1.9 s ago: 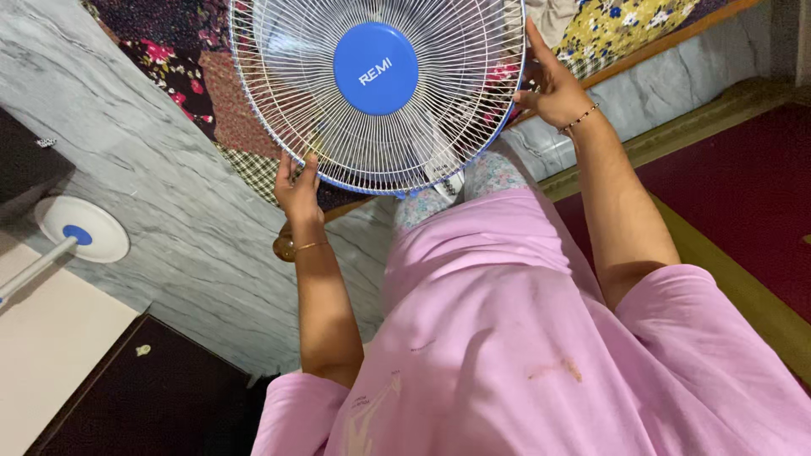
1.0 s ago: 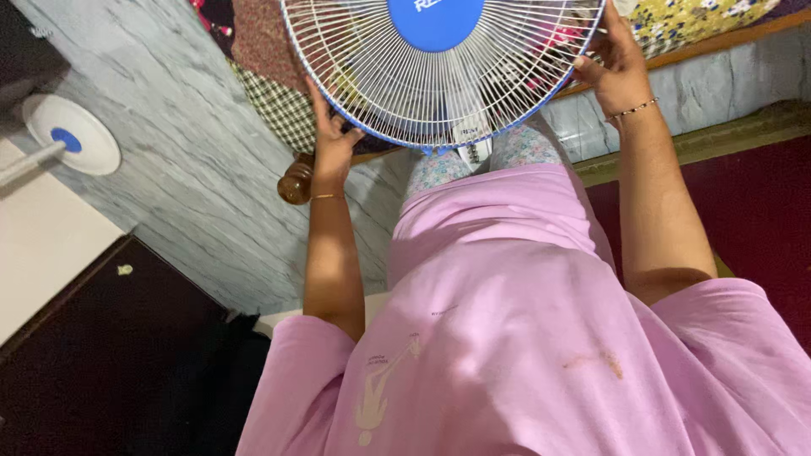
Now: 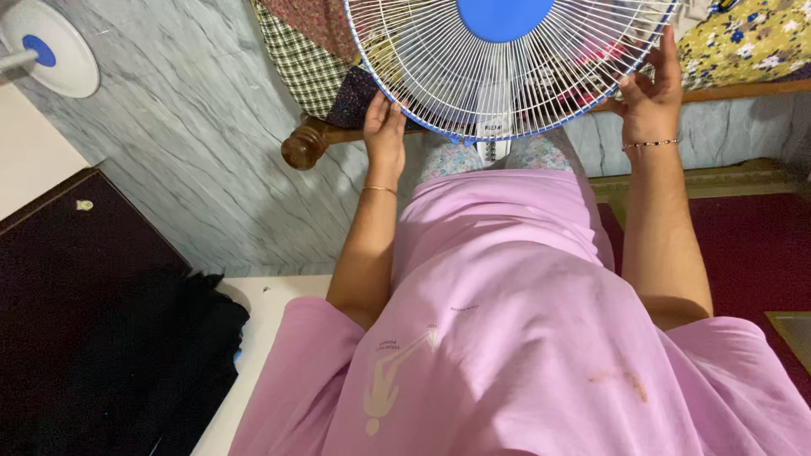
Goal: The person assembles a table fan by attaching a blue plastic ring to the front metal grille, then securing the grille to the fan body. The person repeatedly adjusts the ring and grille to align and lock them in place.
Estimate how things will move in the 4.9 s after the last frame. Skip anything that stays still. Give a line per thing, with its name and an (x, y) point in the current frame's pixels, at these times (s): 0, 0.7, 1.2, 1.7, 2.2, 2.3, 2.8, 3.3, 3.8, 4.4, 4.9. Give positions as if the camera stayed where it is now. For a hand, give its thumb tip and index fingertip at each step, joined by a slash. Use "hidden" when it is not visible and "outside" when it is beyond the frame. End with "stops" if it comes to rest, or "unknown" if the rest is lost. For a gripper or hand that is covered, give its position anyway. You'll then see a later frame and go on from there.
white wire front grille with blue REMI cap: (504, 15) (506, 21) (495, 12) outside outside outside (497, 28) (499, 46) (497, 49) stops
blue plastic ring: (509, 25) (507, 31) (501, 24) outside outside outside (499, 35) (499, 52) (498, 55) stops
left hand: (396, 105)/(386, 88) (394, 107)/(382, 87) (387, 117)/(381, 109) (411, 118)/(385, 99) (430, 120)/(387, 94) (431, 122)/(387, 97) (432, 125)/(389, 102) (432, 124)/(388, 101) (435, 126)/(387, 101) (453, 137)/(389, 106) (455, 139)/(388, 108)
right hand: (619, 82)/(667, 34) (614, 82)/(664, 33) (611, 86)/(653, 43) (618, 71)/(661, 28) (604, 86)/(673, 23) (603, 89)/(670, 24) (575, 99)/(638, 62) (551, 109)/(635, 63) (549, 116)/(610, 82) stops

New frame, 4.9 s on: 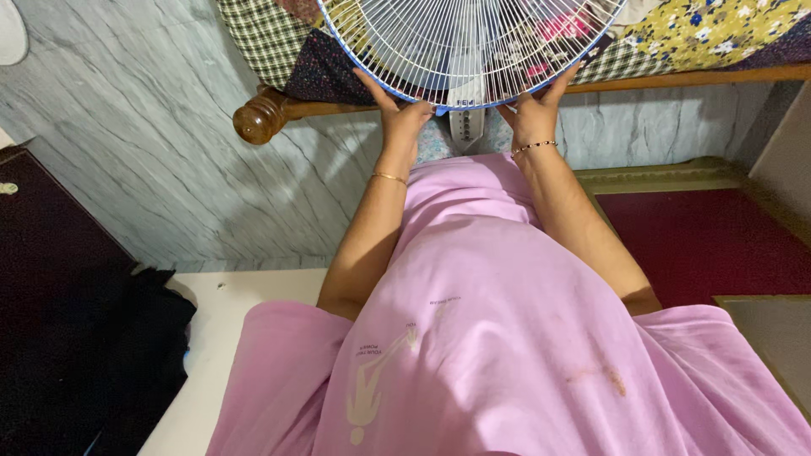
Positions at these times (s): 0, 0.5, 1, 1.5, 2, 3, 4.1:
white wire front grille with blue REMI cap: (469, 19) (468, 17) (465, 15) (463, 11) (462, 10) outside outside
blue plastic ring: (469, 25) (467, 23) (465, 22) (463, 21) (462, 19) (478, 1) outside
black-handled screwdriver: outside outside outside outside outside outside (640, 16)
left hand: (426, 106)/(356, 70) (425, 107)/(358, 72) (424, 107)/(356, 70) (423, 109)/(356, 72) (423, 108)/(355, 88) (414, 104)/(375, 87) (475, 91)/(476, 83)
right hand: (522, 91)/(578, 64) (519, 94)/(576, 63) (515, 97)/(575, 64) (518, 99)/(568, 62) (522, 99)/(565, 67) (530, 101)/(557, 59) (636, 9)/(632, 3)

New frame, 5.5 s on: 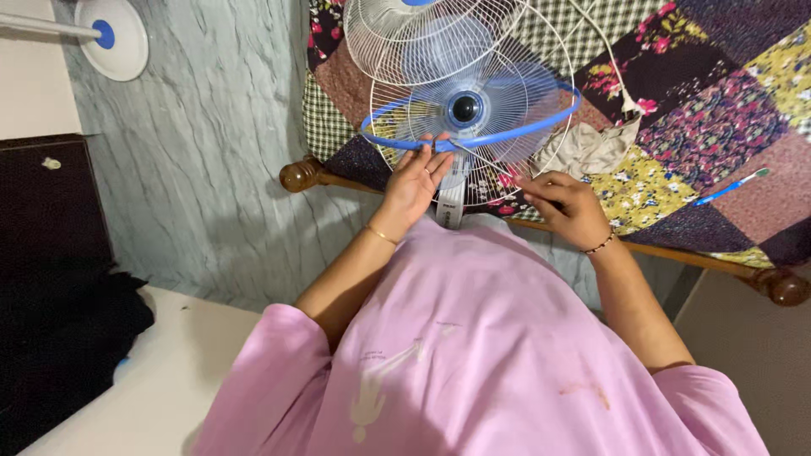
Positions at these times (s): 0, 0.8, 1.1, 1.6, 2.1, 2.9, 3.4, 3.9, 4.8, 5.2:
blue plastic ring: (470, 117) (471, 139) (471, 137) (470, 135) (470, 134) (471, 136) stops
black-handled screwdriver: (513, 176) (484, 195) (466, 184) (458, 190) (460, 181) (462, 178) (469, 172) (460, 174) (478, 178) (482, 177)
left hand: (424, 147)/(431, 136) (393, 128)/(406, 130) (391, 124)/(402, 124) (388, 126)/(401, 126) (387, 125)/(400, 126) (391, 124)/(404, 124) (397, 128)/(408, 130) (407, 128)/(417, 131) (414, 134)/(422, 136) (417, 135)/(425, 137)
right hand: (531, 200)/(522, 183) (484, 210)/(474, 194) (469, 206)/(458, 184) (462, 205)/(451, 190) (468, 198)/(457, 185) (468, 196)/(457, 180) (474, 186)/(463, 179) (480, 209)/(460, 178) (482, 206)/(486, 188) (498, 196)/(492, 189)

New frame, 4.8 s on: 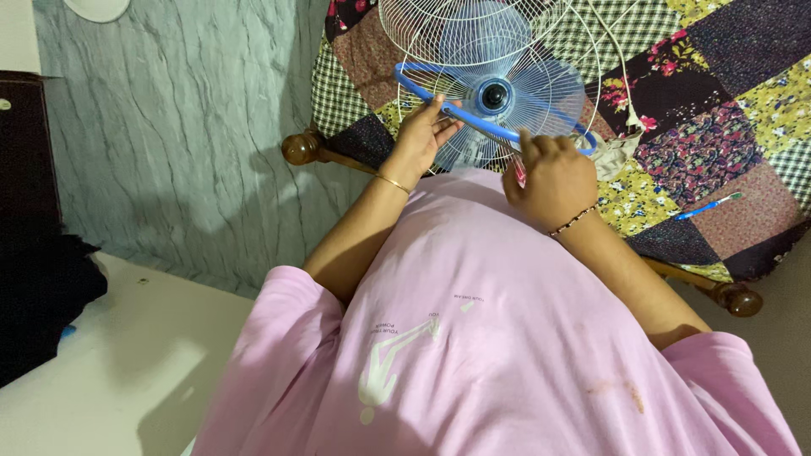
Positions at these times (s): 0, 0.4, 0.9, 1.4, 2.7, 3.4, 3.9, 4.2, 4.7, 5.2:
blue plastic ring: (495, 109) (495, 110) (494, 110) (493, 111) (487, 112) (489, 111) (482, 125) (453, 144) (452, 142) (489, 115)
black-handled screwdriver: (509, 138) (513, 139) (514, 143) (510, 141) (529, 147) (527, 133) (622, 136) (628, 189) (589, 173) (589, 173)
left hand: (440, 97)/(446, 101) (442, 98)/(448, 103) (445, 99)/(451, 104) (445, 100)/(450, 105) (432, 98)/(446, 102) (434, 101)/(456, 106) (424, 131)/(426, 140) (386, 168)/(374, 159) (380, 169)/(382, 170) (398, 67)/(382, 68)
right hand: (517, 162)/(522, 145) (532, 154)/(526, 146) (531, 161)/(527, 148) (522, 156)/(518, 141) (559, 158)/(547, 145) (522, 155)/(524, 146) (597, 159)/(599, 154) (627, 181)/(638, 174) (548, 154)/(537, 155) (575, 142)/(567, 139)

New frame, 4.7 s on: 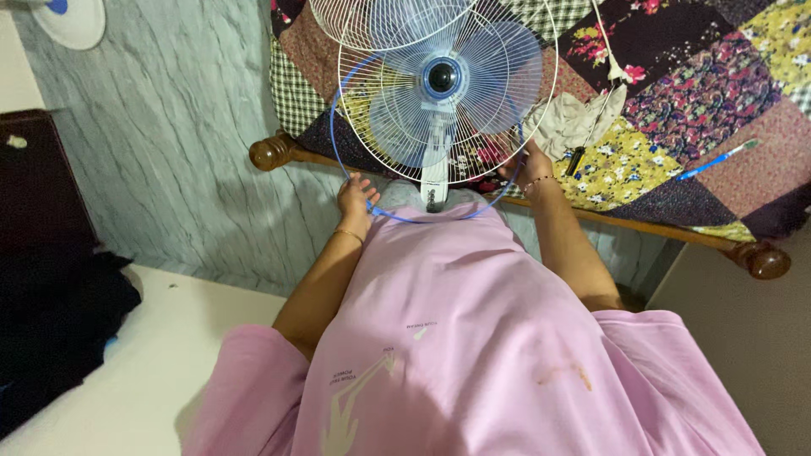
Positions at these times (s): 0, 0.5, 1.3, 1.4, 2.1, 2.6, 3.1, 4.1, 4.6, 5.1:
white wire front grille with blue REMI cap: (393, 8) (393, 8) outside outside (286, 46) (380, 67) (420, 48) (466, 62) (467, 61) (474, 60)
blue plastic ring: (427, 137) (463, 102) (446, 35) (443, 31) (340, 28) (381, 45) (329, 29) (304, 109) (305, 100) (311, 99)
left hand: (357, 175)/(360, 175) (355, 70)/(343, 71) (370, 74)/(373, 77) (365, 91)/(364, 96) (301, 104)/(305, 86) (255, 132)/(265, 113) (284, 129)/(276, 111) (378, 87)/(362, 83) (388, 84)/(371, 80) (393, 88)/(379, 85)
right hand: (530, 137)/(519, 139) (556, 121)/(549, 118) (539, 43)/(530, 45) (533, 23)/(527, 25) (449, 77)/(452, 29) (526, 103)/(518, 69) (568, 59)/(541, 58) (567, 64)/(583, 68) (558, 69)/(576, 69) (562, 70)/(576, 67)

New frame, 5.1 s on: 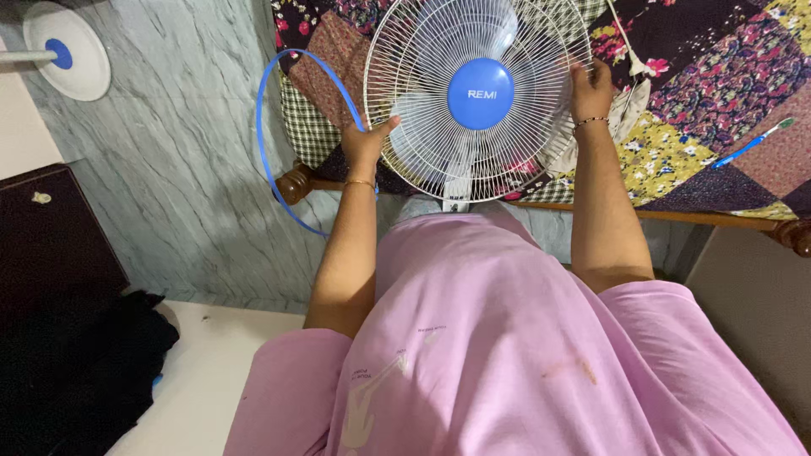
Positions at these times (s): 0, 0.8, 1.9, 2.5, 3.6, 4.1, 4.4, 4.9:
blue plastic ring: (317, 143) (329, 125) (327, 121) (323, 113) stops
left hand: (398, 119)/(383, 115) (395, 121)/(379, 116) (387, 131)/(377, 119) (391, 124)/(376, 113) (388, 124)/(374, 114) (388, 127)/(368, 118) (388, 127)/(367, 119) (390, 126)/(377, 116)

